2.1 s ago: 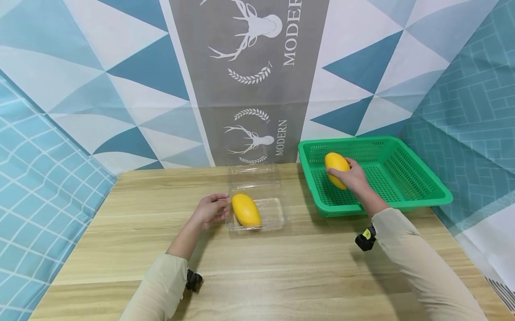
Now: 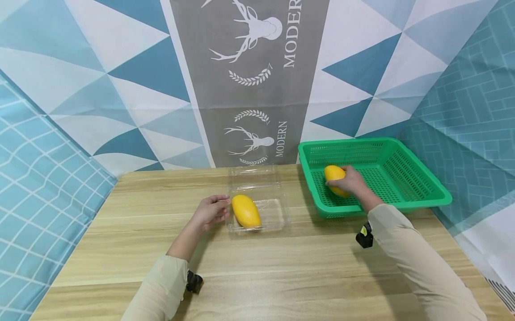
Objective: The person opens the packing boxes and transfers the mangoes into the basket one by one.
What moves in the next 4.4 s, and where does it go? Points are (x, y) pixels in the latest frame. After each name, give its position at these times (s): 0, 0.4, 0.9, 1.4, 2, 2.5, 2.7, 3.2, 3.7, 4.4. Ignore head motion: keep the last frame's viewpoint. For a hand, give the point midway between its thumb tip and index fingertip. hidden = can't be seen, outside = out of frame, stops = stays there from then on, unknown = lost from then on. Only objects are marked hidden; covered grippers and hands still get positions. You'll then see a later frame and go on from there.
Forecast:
right hand: (333, 175) (333, 177) (333, 181) (334, 182) (334, 182) (335, 180) (335, 179) (340, 176) (343, 172) (341, 169)

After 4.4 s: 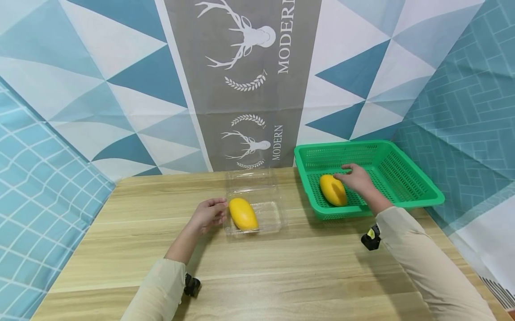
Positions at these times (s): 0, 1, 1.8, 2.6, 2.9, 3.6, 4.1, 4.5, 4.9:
right hand: (336, 171) (331, 169) (325, 169) (316, 170) (313, 170) (304, 171) (295, 173) (289, 174) (283, 178)

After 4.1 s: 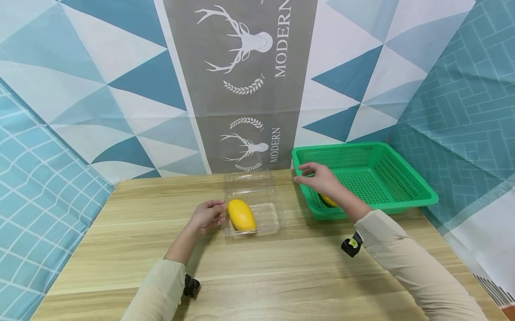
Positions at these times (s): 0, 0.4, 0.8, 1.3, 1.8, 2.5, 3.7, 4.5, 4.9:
right hand: (292, 174) (286, 176) (281, 179) (275, 181) (270, 185) (261, 190) (252, 201) (246, 204) (244, 206)

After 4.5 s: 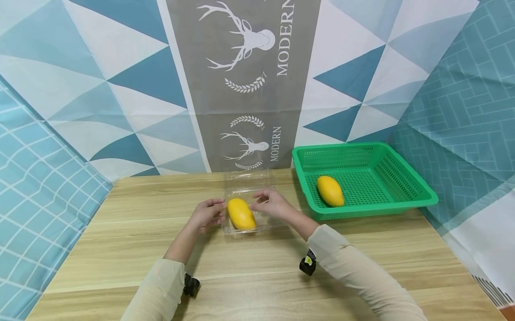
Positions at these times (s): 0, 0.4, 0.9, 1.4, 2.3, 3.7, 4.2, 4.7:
right hand: (246, 204) (244, 205) (240, 207) (240, 207) (237, 208) (233, 208) (233, 208) (236, 205)

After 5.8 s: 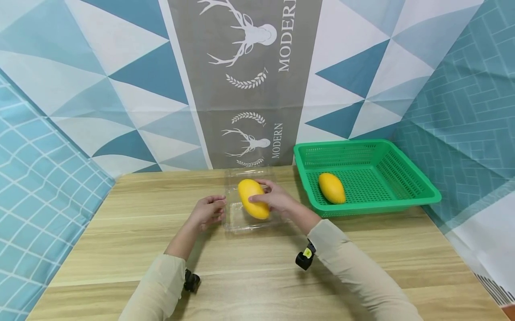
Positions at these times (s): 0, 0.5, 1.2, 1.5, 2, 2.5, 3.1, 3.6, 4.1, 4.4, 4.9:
yellow mango: (253, 199) (264, 194) (276, 188) (279, 186) (283, 183) (287, 181) (293, 180) (295, 178) (299, 176) (302, 176) (306, 175)
right hand: (246, 191) (256, 185) (267, 179) (270, 177) (274, 173) (279, 172) (285, 169) (287, 168) (293, 167) (295, 167) (300, 166)

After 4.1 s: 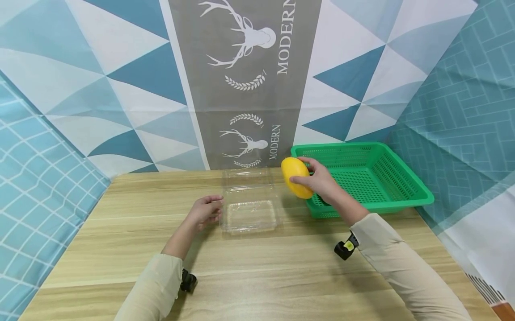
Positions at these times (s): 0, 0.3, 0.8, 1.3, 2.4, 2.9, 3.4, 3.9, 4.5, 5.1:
yellow mango: (297, 177) (300, 177) (303, 177) (308, 176) (318, 178) (324, 177) (325, 178) (327, 178) (333, 178) (340, 178)
right hand: (290, 169) (293, 168) (297, 167) (302, 166) (313, 167) (319, 168) (320, 168) (323, 168) (330, 168) (336, 168)

